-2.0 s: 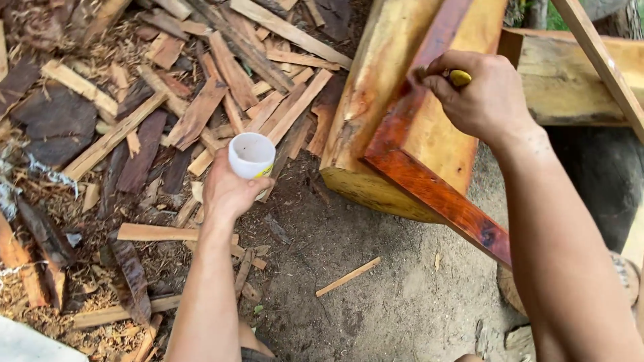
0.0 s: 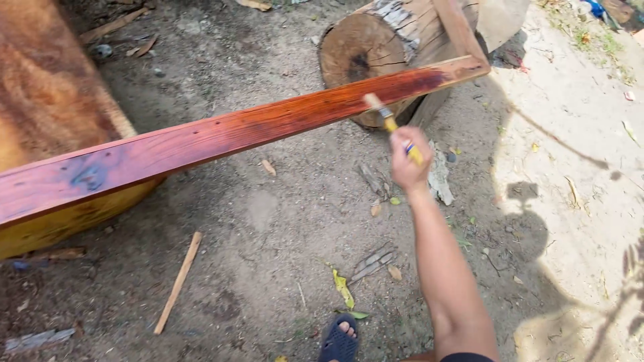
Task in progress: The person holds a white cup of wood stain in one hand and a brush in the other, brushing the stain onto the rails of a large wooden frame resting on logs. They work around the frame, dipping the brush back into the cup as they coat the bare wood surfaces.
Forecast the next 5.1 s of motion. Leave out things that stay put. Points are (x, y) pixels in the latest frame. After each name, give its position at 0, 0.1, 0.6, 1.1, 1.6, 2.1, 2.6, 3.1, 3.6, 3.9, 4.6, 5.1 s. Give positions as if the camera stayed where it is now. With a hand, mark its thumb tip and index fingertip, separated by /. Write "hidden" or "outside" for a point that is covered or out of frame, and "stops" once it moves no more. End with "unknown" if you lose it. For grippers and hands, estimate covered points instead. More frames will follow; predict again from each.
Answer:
white plastic cup: hidden hidden hidden hidden (505, 88) (413, 82) (410, 134) (421, 142) (433, 140) (436, 140) (393, 160) (369, 156)
yellow-handled paintbrush: (393, 128) (441, 104) (350, 117) (409, 96) (594, 48) (499, 85) (511, 43) (522, 59) (494, 66) (516, 45) (517, 37) (448, 100)
right hand: (397, 138)/(397, 135) (432, 108)/(433, 105) (361, 126)/(358, 118) (417, 110)/(415, 100) (598, 54)/(599, 48) (511, 90)/(503, 88) (511, 51)/(512, 46) (518, 65)/(516, 62) (501, 72)/(499, 67) (511, 53)/(514, 50) (511, 48)/(511, 44) (461, 99)/(457, 99)

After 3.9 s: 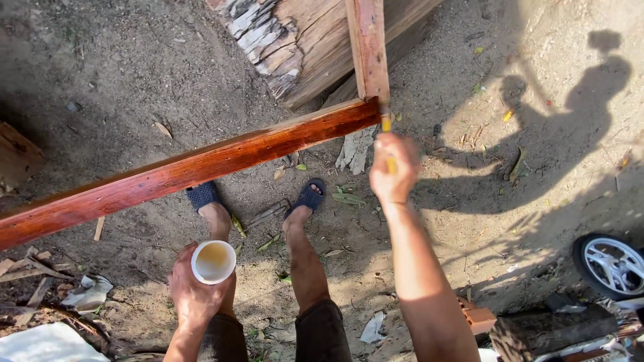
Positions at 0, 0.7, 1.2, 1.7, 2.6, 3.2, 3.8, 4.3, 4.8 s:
white plastic cup: (213, 262) (170, 276) (144, 281) (179, 273) (201, 280) (94, 299) (24, 294) (75, 268) (207, 218)
yellow-handled paintbrush: (387, 136) (371, 146) (294, 173) (268, 191) (167, 213) (190, 209) (301, 166) (238, 136) (342, 117)
left hand: (230, 269)/(199, 246) (187, 287)/(150, 263) (166, 287)/(124, 265) (201, 282)/(166, 255) (223, 279)/(191, 264) (125, 298)/(72, 288) (61, 292)/(1, 285) (113, 269)/(48, 257) (227, 233)/(182, 200)
right hand: (377, 144)/(379, 144) (359, 156)/(360, 153) (304, 178)/(304, 173) (270, 201)/(268, 203) (180, 226)/(173, 217) (188, 228)/(184, 224) (295, 177)/(291, 175) (237, 137)/(239, 134) (344, 114)/(342, 115)

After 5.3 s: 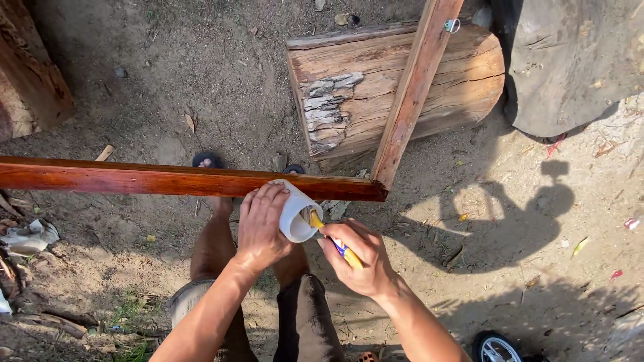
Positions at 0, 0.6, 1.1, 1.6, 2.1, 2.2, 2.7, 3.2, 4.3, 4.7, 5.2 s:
white plastic cup: (297, 213) (266, 188) (247, 202) (236, 215) (202, 215) (199, 213) (186, 213) (176, 215) (167, 215) (160, 213) (155, 208)
yellow-handled paintbrush: (330, 236) (417, 164) (384, 208) (382, 157) (400, 131) (383, 172) (403, 109) (397, 120) (357, 167) (349, 162) (307, 156)
left hand: (291, 225)/(285, 192) (267, 201)/(254, 164) (258, 215)/(233, 181) (248, 228)/(220, 194) (218, 226)/(183, 193) (216, 226)/(179, 194) (204, 224)/(166, 190) (196, 226)/(156, 193) (188, 226)/(150, 192) (182, 224)/(144, 189) (181, 220)/(141, 184)
right hand: (321, 240)/(323, 232) (418, 171)/(417, 164) (390, 217)/(384, 215) (376, 157)/(378, 153) (389, 126)/(395, 133) (380, 157)/(385, 164) (392, 105)/(399, 112) (392, 110)/(398, 114) (356, 170)/(352, 169) (347, 163)/(344, 162) (310, 151)/(308, 153)

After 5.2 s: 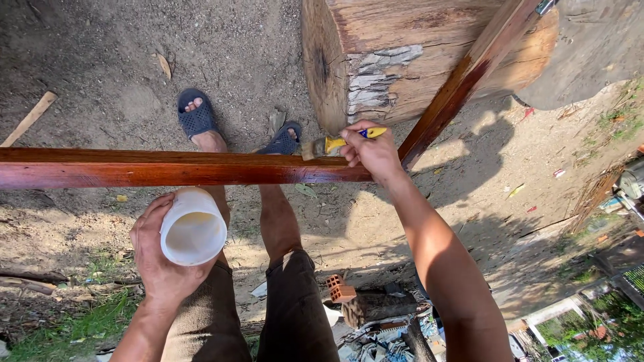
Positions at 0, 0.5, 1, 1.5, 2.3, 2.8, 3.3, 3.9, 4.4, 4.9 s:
white plastic cup: (192, 228) (198, 223) (203, 223) (258, 232) (370, 280) (362, 275) (394, 240) (390, 200) (380, 204) (362, 178)
yellow-handled paintbrush: (342, 142) (328, 162) (421, 173) (399, 205) (430, 187) (418, 206) (431, 212) (436, 229) (408, 230) (395, 203)
left hand: (221, 235)/(173, 203) (228, 230)/(178, 196) (230, 233)/(187, 200) (274, 240)/(251, 211) (385, 287)/(356, 269) (377, 279)/(349, 268) (405, 246)/(380, 235) (388, 201)/(383, 201) (378, 202)/(375, 204) (365, 184)/(352, 174)
right hand: (347, 137)/(342, 138) (331, 165)/(324, 164) (422, 174)/(417, 170) (405, 214)/(399, 211) (430, 193)/(428, 191) (422, 207)/(422, 207) (436, 213)/(435, 215) (436, 228)/(437, 230) (405, 230)/(406, 232) (390, 206)/(393, 210)

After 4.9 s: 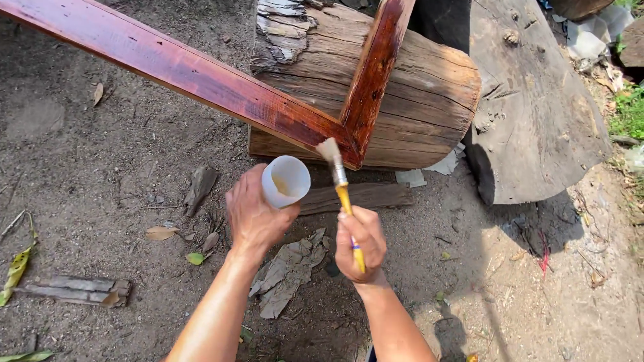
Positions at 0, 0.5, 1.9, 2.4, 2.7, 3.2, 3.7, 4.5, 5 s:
white plastic cup: (286, 182) (272, 172) (83, 190) (61, 185) (46, 197) (21, 216) (2, 217) (4, 227) (57, 196)
yellow-handled paintbrush: (345, 203) (265, 195) (331, 191) (131, 11) (230, 159) (53, 74) (61, 39) (17, 35) (272, 131)
left hand: (294, 205)/(265, 165) (277, 188)/(254, 163) (123, 205)/(56, 195) (96, 209)/(19, 199) (86, 219)/(12, 210) (63, 234)/outside (48, 233)/outside (51, 240)/outside (104, 210)/(27, 197)
right hand: (340, 227)/(343, 219) (259, 214)/(257, 205) (331, 201)/(318, 188) (145, 44)/(142, 42) (213, 124)/(230, 118) (66, 75)/(74, 75) (77, 43)/(111, 50) (29, 29)/(45, 35) (282, 137)/(272, 138)

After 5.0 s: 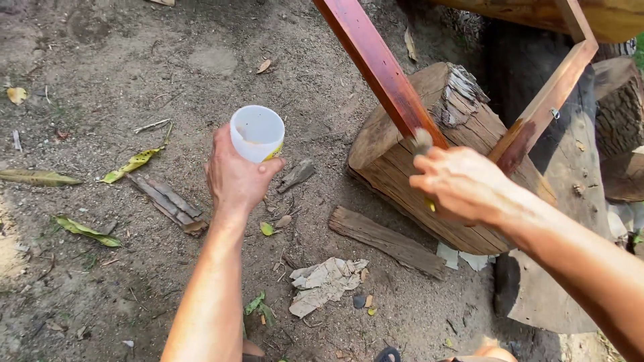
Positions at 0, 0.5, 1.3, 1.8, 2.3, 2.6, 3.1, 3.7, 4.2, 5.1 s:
white plastic cup: (257, 134) (248, 135) (251, 153) (221, 162) (313, 211) (439, 260) (552, 266) (567, 249) (568, 219) (520, 269)
yellow-handled paintbrush: (427, 171) (387, 97) (525, 194) (543, 207) (509, 229) (582, 205) outside outside (611, 162) (566, 114)
left hand: (280, 161)/(236, 124) (262, 163)/(218, 126) (279, 178)/(249, 144) (237, 180)/(221, 171) (316, 232)/(312, 211) (449, 280)/(435, 236) (537, 284)/(564, 243) (551, 262)/(579, 225) (584, 241)/(555, 202) (516, 283)/(516, 244)
right hand: (436, 180)/(421, 175) (384, 96)/(392, 97) (508, 188)/(508, 197) (560, 203)/(541, 201) (529, 237)/(506, 227) (597, 216)/(577, 204) outside outside/(643, 266) (625, 160)/(614, 160) (581, 107)/(574, 108)

